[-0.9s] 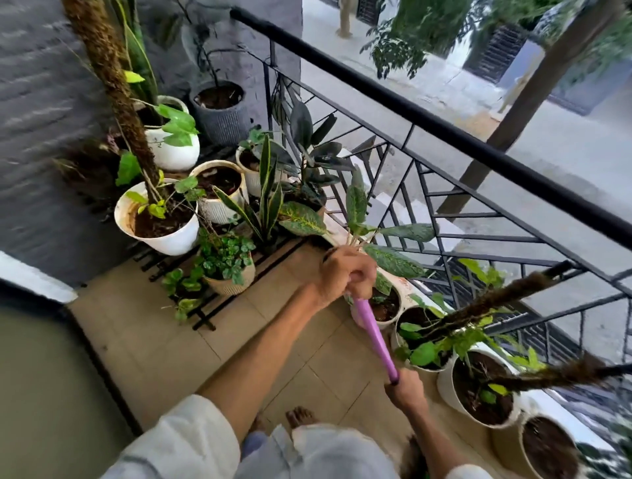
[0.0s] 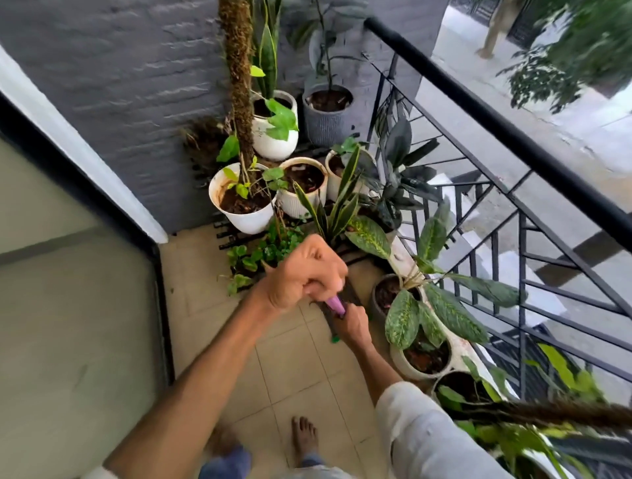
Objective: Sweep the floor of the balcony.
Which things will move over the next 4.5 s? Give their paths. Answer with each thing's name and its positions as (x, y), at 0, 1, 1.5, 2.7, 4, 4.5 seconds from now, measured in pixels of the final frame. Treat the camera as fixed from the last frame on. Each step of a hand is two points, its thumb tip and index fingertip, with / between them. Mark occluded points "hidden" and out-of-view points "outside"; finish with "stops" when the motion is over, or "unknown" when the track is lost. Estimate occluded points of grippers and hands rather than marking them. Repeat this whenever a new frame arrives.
pink-handled broom with green head and grey strands: (340, 310) (419, 444) (346, 285) outside (286, 277) (329, 383)
left hand: (344, 287)/(315, 285) (421, 354)/(401, 356) (405, 216)/(372, 222) (478, 469)/(455, 470) (226, 192)/(197, 214) (273, 303)/(252, 321)
right hand: (339, 312)/(343, 324) (413, 465)/(417, 469) (338, 290)/(344, 298) outside (295, 282)/(304, 285) (342, 397)/(351, 399)

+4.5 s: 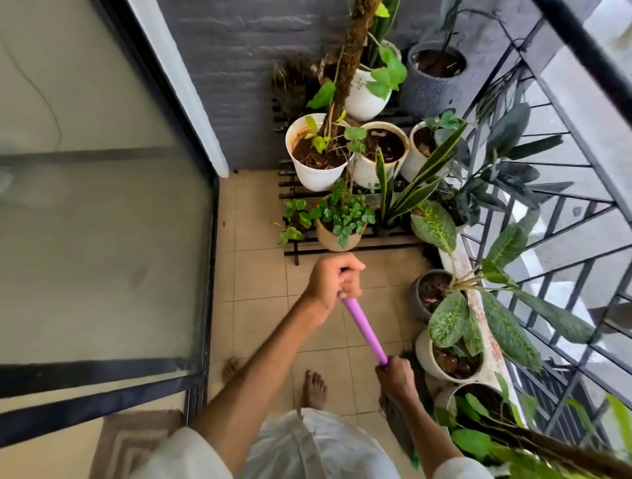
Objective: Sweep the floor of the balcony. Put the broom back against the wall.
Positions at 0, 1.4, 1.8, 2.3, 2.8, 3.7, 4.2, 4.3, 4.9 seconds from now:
pink-handled broom with green head and grey strands: (382, 358) (271, 307) (285, 360) (234, 416) (377, 398) (189, 193) (176, 116) (184, 99) (175, 12)
left hand: (363, 268)/(342, 280) (141, 238)/(104, 265) (137, 327)/(104, 380) outside (340, 439)/(303, 476) (77, 25)/(2, 18) outside outside outside
right hand: (378, 372)/(386, 376) (274, 318)/(284, 321) (278, 368)/(286, 371) (227, 418)/(240, 414) (373, 398)/(382, 406) (204, 210)/(208, 211) (191, 135)/(194, 138) (197, 124)/(200, 128) (204, 59)/(210, 69)

